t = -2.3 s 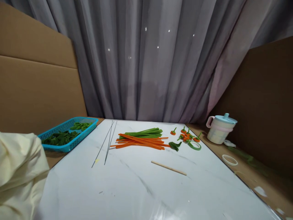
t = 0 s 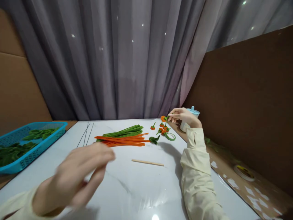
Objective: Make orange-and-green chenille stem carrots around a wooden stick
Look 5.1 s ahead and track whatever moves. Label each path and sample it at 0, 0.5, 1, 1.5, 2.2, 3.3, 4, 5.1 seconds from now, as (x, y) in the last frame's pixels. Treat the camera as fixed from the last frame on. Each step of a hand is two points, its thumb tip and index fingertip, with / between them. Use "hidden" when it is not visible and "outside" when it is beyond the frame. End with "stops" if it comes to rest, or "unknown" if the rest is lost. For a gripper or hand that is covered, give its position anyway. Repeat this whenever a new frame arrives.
orange-and-green chenille carrot: (164, 119) (126, 146) (124, 148) (124, 149) (124, 144) (120, 146) (124, 142) (122, 149)
left hand: (105, 166)/(116, 160) (128, 156)/(133, 145) (126, 158)/(123, 148) (126, 156)/(127, 147) (118, 148)/(126, 144) (118, 147)/(116, 149) (117, 143)/(120, 145) (118, 151)/(118, 155)
right hand: (166, 115)/(169, 117) (130, 136)/(127, 133) (129, 150)/(131, 154) (131, 145)/(132, 152) (125, 146)/(133, 147) (125, 154)/(131, 154) (129, 139)/(135, 148) (132, 133)/(132, 139)

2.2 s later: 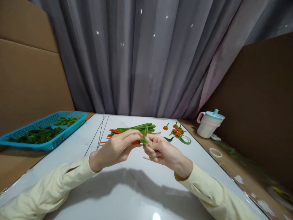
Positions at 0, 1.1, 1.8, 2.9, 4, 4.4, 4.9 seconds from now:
orange-and-green chenille carrot: (141, 141) (135, 142) (139, 139) (137, 145) (137, 182) (133, 183) (135, 194)
left hand: (136, 143)/(144, 141) (134, 142)/(132, 144) (133, 139)/(137, 141) (134, 147)/(134, 150) (149, 173)/(146, 181) (147, 176)/(146, 184) (149, 179)/(147, 189)
right hand: (143, 143)/(150, 145) (142, 150)/(146, 151) (145, 137)/(151, 146) (150, 131)/(149, 137) (153, 157)/(148, 159) (150, 170)/(145, 169) (153, 178)/(146, 171)

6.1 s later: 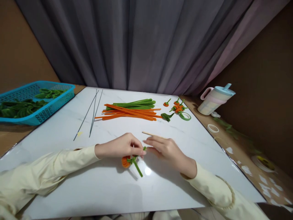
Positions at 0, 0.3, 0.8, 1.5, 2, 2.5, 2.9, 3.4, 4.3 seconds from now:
orange-and-green chenille carrot: (129, 161) (131, 156) (134, 152) (129, 157) (127, 161) (128, 159) stops
wooden stick: (155, 136) (155, 134) (156, 135) (155, 147) (152, 149) (154, 148) (151, 149) stops
left hand: (146, 154)/(142, 161) (145, 148)/(139, 153) (145, 139)/(144, 145) (143, 147)/(134, 151) (143, 156)/(138, 161) (143, 152)/(135, 158) (143, 150)/(135, 155) (142, 152)/(136, 158) (142, 153)/(133, 156)
right hand: (148, 147)/(143, 143) (152, 135)/(147, 133) (155, 134)/(150, 135) (152, 146)/(142, 142) (147, 154)/(138, 155) (152, 151)/(140, 151) (150, 151)/(142, 147) (149, 151)/(140, 151) (149, 151)/(145, 157)

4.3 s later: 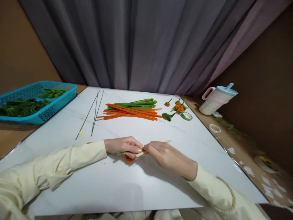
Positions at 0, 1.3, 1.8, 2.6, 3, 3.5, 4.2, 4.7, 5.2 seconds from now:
orange-and-green chenille carrot: (129, 157) (136, 150) (133, 153) (131, 160) (127, 160) (129, 169) (132, 151) (126, 159) (126, 161)
wooden stick: (153, 149) (159, 146) (155, 148) (152, 149) (154, 153) (158, 165) (162, 142) (159, 142) (158, 145)
left hand: (143, 152)/(134, 156) (146, 139)/(144, 149) (146, 147)/(145, 155) (144, 153)/(143, 161) (147, 154)/(139, 165) (136, 151)/(131, 160) (143, 144)/(135, 143) (140, 152)/(130, 150) (141, 155)/(130, 152)
right hand: (151, 150)/(147, 157) (151, 137)/(149, 143) (147, 143)/(148, 147) (153, 149)/(149, 153) (148, 150)/(149, 156) (146, 148)/(149, 153) (159, 143)/(154, 138) (157, 147)/(149, 138) (156, 152)/(146, 145)

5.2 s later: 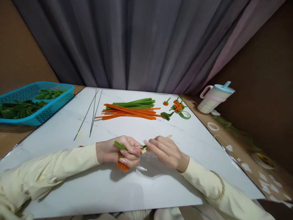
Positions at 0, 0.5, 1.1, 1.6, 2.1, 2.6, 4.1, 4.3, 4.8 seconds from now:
orange-and-green chenille carrot: (124, 161) (128, 150) (126, 156) (126, 158) (122, 158) (143, 141) (128, 158) (130, 157) (145, 142)
wooden stick: (156, 144) (159, 146) (157, 146) (157, 146) (159, 152) (161, 159) (155, 147) (158, 150) (164, 153)
left hand: (139, 154)/(128, 152) (144, 140)/(135, 149) (145, 141)/(142, 150) (145, 142)/(141, 152) (143, 145)/(140, 155) (138, 141)/(135, 147) (146, 148)/(142, 156) (148, 147)/(147, 157) (141, 144)/(140, 149)
right hand: (154, 151)/(143, 145) (156, 136)/(151, 131) (152, 140)/(147, 137) (152, 139)/(148, 141) (151, 143)/(150, 148) (153, 149)/(152, 145) (156, 147)/(148, 148) (152, 143)/(153, 150) (153, 143)/(156, 144)

